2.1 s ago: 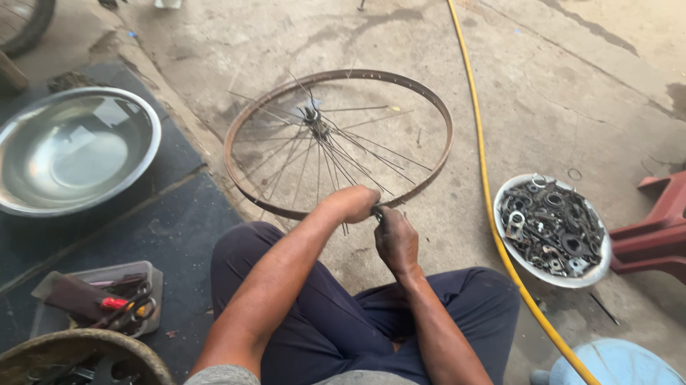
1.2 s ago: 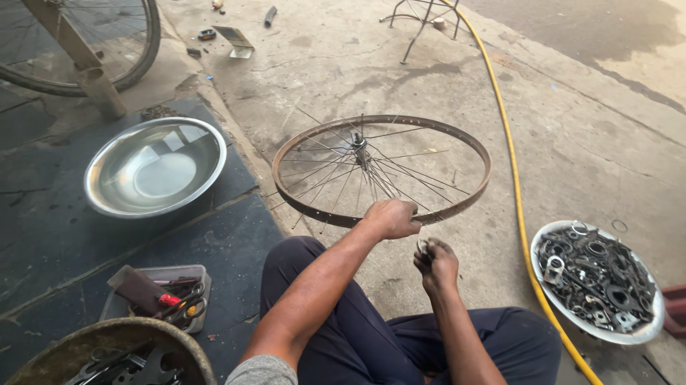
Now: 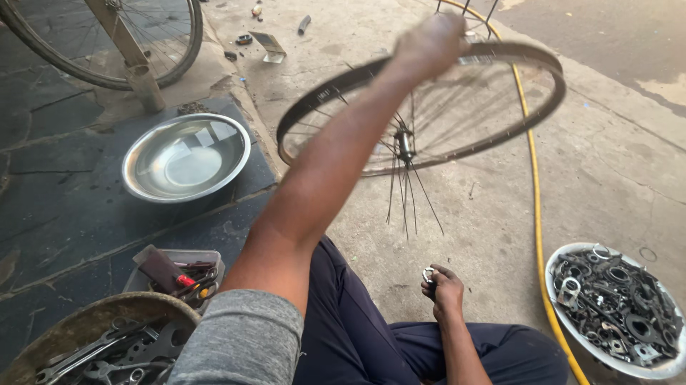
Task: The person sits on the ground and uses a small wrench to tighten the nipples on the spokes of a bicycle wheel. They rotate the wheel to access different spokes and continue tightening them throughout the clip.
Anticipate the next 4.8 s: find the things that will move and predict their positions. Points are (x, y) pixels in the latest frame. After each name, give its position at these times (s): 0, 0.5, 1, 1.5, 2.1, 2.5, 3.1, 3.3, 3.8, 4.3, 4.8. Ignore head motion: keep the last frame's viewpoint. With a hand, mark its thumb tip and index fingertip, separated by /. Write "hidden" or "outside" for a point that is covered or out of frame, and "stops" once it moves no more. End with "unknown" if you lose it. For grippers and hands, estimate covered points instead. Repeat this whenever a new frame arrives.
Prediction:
rusty spoked bicycle wheel: (407, 126) (396, 118) (411, 117) (485, 135) (471, 147) (462, 154) (478, 147) (474, 151) (490, 172) (496, 183) (488, 171)
small round spoke wrench: (429, 275) (423, 274) (413, 270) (403, 275) (385, 238) (383, 211) (389, 218) (389, 193) (386, 189) (397, 189) (379, 175)
left hand: (468, 42)/(458, 44) (408, 13)/(387, 35) (454, 44)/(441, 53) (402, 106)/(401, 116) (341, 170)/(355, 185) (349, 181)/(354, 191) (365, 146)/(365, 160) (355, 160)/(356, 168) (367, 180)/(363, 171) (373, 176)/(368, 163) (363, 163)/(361, 158)
right hand: (435, 271)/(433, 266) (429, 268)/(427, 265) (417, 265)/(415, 260) (406, 267)/(401, 262) (389, 231)/(383, 229) (393, 209)/(389, 201) (398, 209)/(395, 204) (399, 191)/(393, 182) (392, 185)/(389, 179) (407, 193)/(390, 177) (387, 175)/(384, 165)

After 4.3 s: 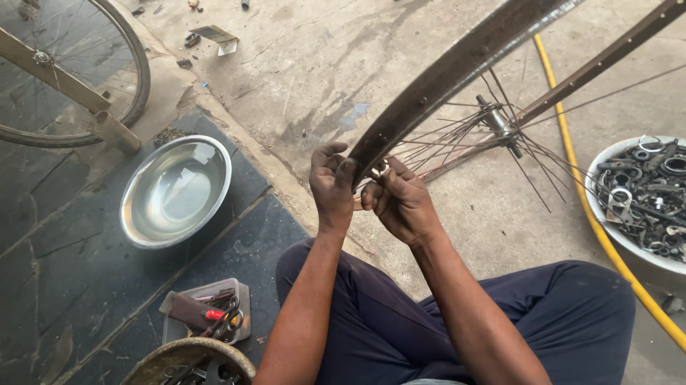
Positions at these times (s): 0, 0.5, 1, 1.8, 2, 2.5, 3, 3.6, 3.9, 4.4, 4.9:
rusty spoked bicycle wheel: (496, 118) (483, 105) (476, 103) (479, 108) (476, 105) (480, 105) (479, 106) (477, 101) (481, 104) stops
small round spoke wrench: (379, 169) (360, 156) (354, 155) (356, 158) (358, 159) (360, 158) (352, 153) (357, 152) (355, 156) (353, 166) (356, 159)
left hand: (349, 164)/(344, 147) (333, 152)/(334, 144) (325, 155)/(331, 148) (330, 158)/(331, 149) (329, 157)/(332, 148) (330, 155)/(335, 147) (326, 152)/(331, 147) (330, 153)/(335, 147) stops
right hand: (391, 170)/(368, 158) (368, 152)/(362, 141) (360, 156)/(353, 143) (374, 157)/(353, 143) (375, 153)/(359, 152) (373, 146)/(354, 144) (368, 142)/(353, 146) (368, 151)/(360, 142) (366, 152)/(360, 145) (360, 155)/(353, 148) (362, 160)/(355, 142)

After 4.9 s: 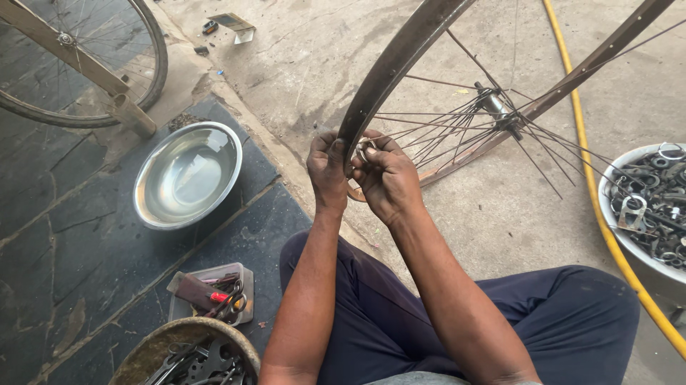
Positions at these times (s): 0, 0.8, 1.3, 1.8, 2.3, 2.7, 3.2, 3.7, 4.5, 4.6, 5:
rusty spoked bicycle wheel: (493, 105) (491, 104) (486, 97) (482, 95) (472, 87) (466, 74) (447, 69) (493, 52) (470, 73) (466, 72) (464, 72)
small round spoke wrench: (364, 149) (365, 147) (362, 141) (355, 149) (359, 154) (364, 164) hidden hidden (434, 223) (416, 230) (413, 219)
left hand: (340, 144)/(342, 136) (340, 144)/(341, 137) (335, 143)/(341, 136) (332, 141)/(340, 139) (328, 142)/(343, 145) (340, 143)/(359, 142) (419, 33)/outside (416, 140)/(384, 111) (415, 122)/(388, 88) (416, 125)/(388, 89) (416, 130)/(391, 94)
right hand: (371, 150)/(365, 132) (380, 144)/(363, 138) (378, 138)/(355, 132) (370, 136)/(352, 140) (366, 159)/(360, 138) (368, 153)/(365, 134) (349, 184)/(343, 166) (418, 190)/(408, 184) (435, 219)/(430, 212) (416, 223)/(410, 218) (414, 211)/(408, 203)

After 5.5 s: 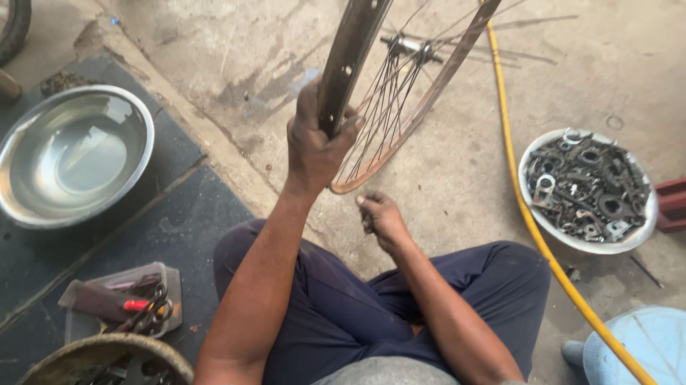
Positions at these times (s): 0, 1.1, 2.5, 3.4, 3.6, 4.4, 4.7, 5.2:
rusty spoked bicycle wheel: (409, 48) (412, 44) (423, 24) (410, 29) stops
small round spoke wrench: (362, 204) (369, 141) (395, 167) (332, 104) (332, 101) (331, 104) (327, 105) (334, 104)
left hand: (360, 118)/(332, 77) (369, 123)/(339, 78) (308, 109)/(309, 98) (304, 109)/(289, 87) stops
right hand: (359, 199)/(360, 203) (365, 112)/(363, 106) (403, 148)/(394, 148) (342, 100)/(335, 91) (340, 96)/(329, 87) (346, 89)/(320, 96) (341, 99)/(322, 102) (338, 106)/(331, 99)

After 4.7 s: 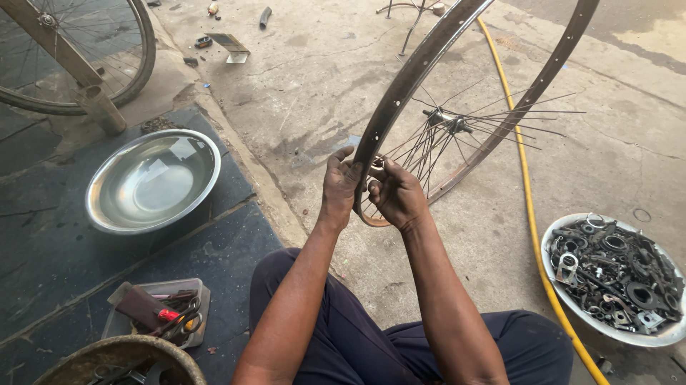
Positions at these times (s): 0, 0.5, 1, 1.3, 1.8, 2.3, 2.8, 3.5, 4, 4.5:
small round spoke wrench: (377, 164) (382, 165) (378, 163) (380, 163) (379, 160) (378, 163) (376, 162) (383, 166) (380, 171) (389, 172)
right hand: (389, 160)/(374, 161) (385, 167)/(380, 161) (388, 163)/(380, 152) (392, 157)/(381, 158) (388, 165)/(381, 152) (389, 160)/(379, 155) (385, 161)/(375, 154) (392, 162)/(380, 155) (393, 167)/(375, 162) (398, 165)/(394, 165)

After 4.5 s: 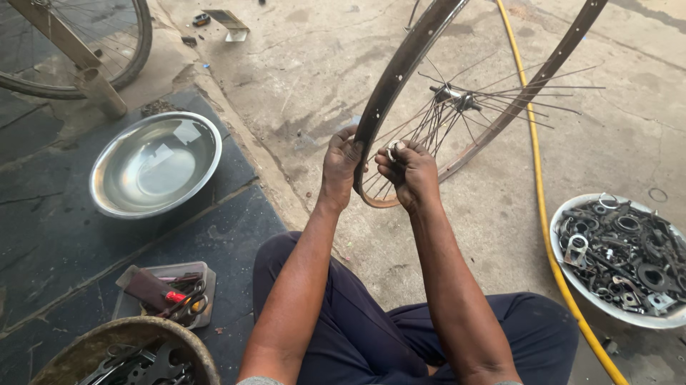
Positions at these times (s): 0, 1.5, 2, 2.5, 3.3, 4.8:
small round spoke wrench: (392, 152) (380, 138) (378, 143) (384, 140) (385, 149) hidden
left hand: (361, 145)/(359, 129) (362, 145)/(364, 133) (362, 141)/(365, 130) (365, 143)/(368, 133) (366, 148)/(368, 135) (387, 178)/(393, 183)
right hand: (401, 145)/(397, 144) (392, 139)/(378, 131) (390, 139)/(377, 126) (397, 132)/(384, 142) (388, 125)/(385, 148) (402, 181)/(395, 194)

